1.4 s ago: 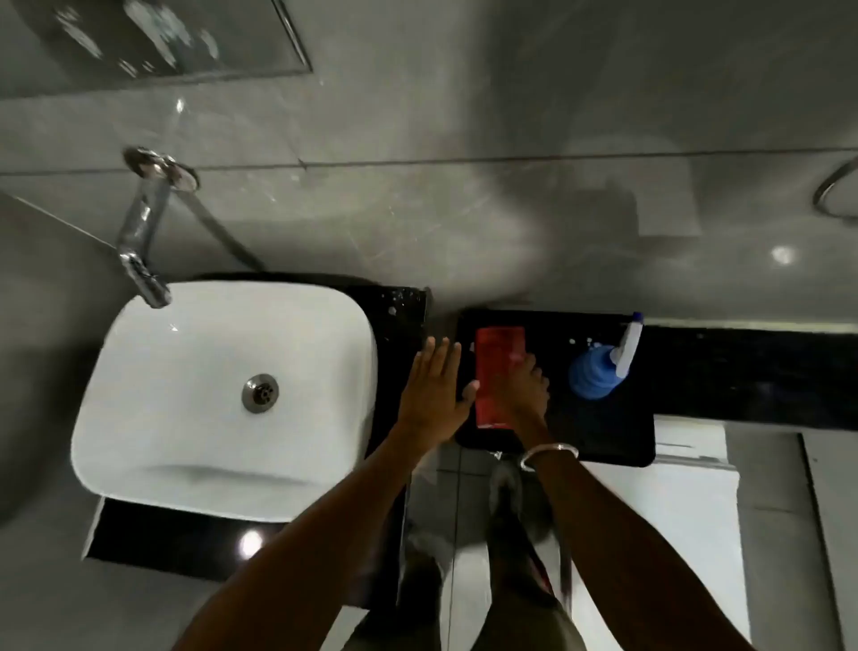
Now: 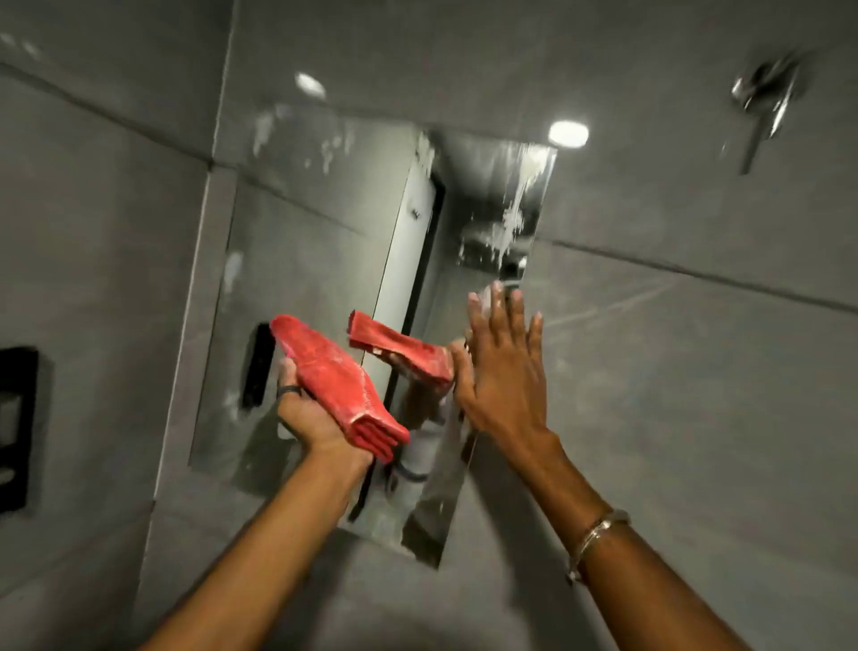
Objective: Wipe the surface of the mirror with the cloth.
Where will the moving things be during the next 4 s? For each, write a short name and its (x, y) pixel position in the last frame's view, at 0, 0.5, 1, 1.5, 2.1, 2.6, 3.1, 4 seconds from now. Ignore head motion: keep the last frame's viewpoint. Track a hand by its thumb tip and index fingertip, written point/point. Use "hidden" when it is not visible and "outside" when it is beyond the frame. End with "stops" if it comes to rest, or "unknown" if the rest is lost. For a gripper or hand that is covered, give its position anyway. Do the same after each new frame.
red cloth: (341, 387) (458, 188) (509, 186) (513, 196) (462, 400) (428, 520) (514, 210) (349, 165)
left hand: (297, 356)/(325, 340) (485, 167)/(457, 121) (550, 174)/(535, 117) (554, 192)/(540, 140) (492, 415)/(484, 372) (455, 531)/(455, 487) (553, 206)/(539, 159) (372, 161)/(356, 112)
right hand: (458, 342)/(478, 290) (552, 217)/(583, 164) (568, 215)/(598, 165) (560, 229)/(593, 181) (516, 369)/(546, 332) (500, 461)/(519, 417) (578, 259)/(605, 212) (407, 200)/(421, 146)

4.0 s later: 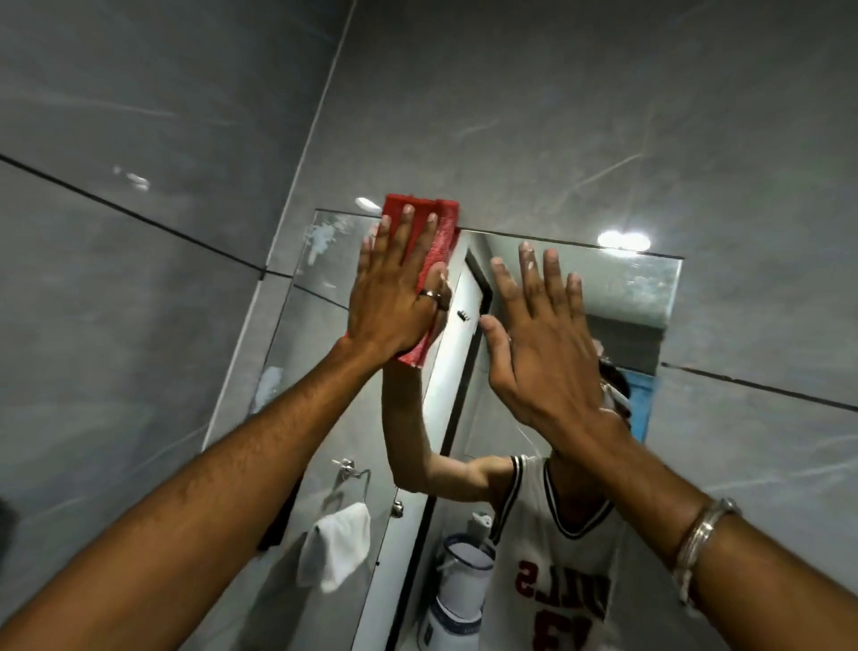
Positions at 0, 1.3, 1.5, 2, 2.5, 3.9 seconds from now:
red cloth: (413, 275) (211, 606) (237, 626) outside outside outside
left hand: (441, 271)/(424, 220) (237, 603)/(227, 544) (269, 621)/(257, 558) outside outside/(588, 630) outside
right hand: (487, 317)/(505, 255) (314, 621)/(335, 545) outside/(380, 581) outside/(594, 637) outside/(695, 606) outside

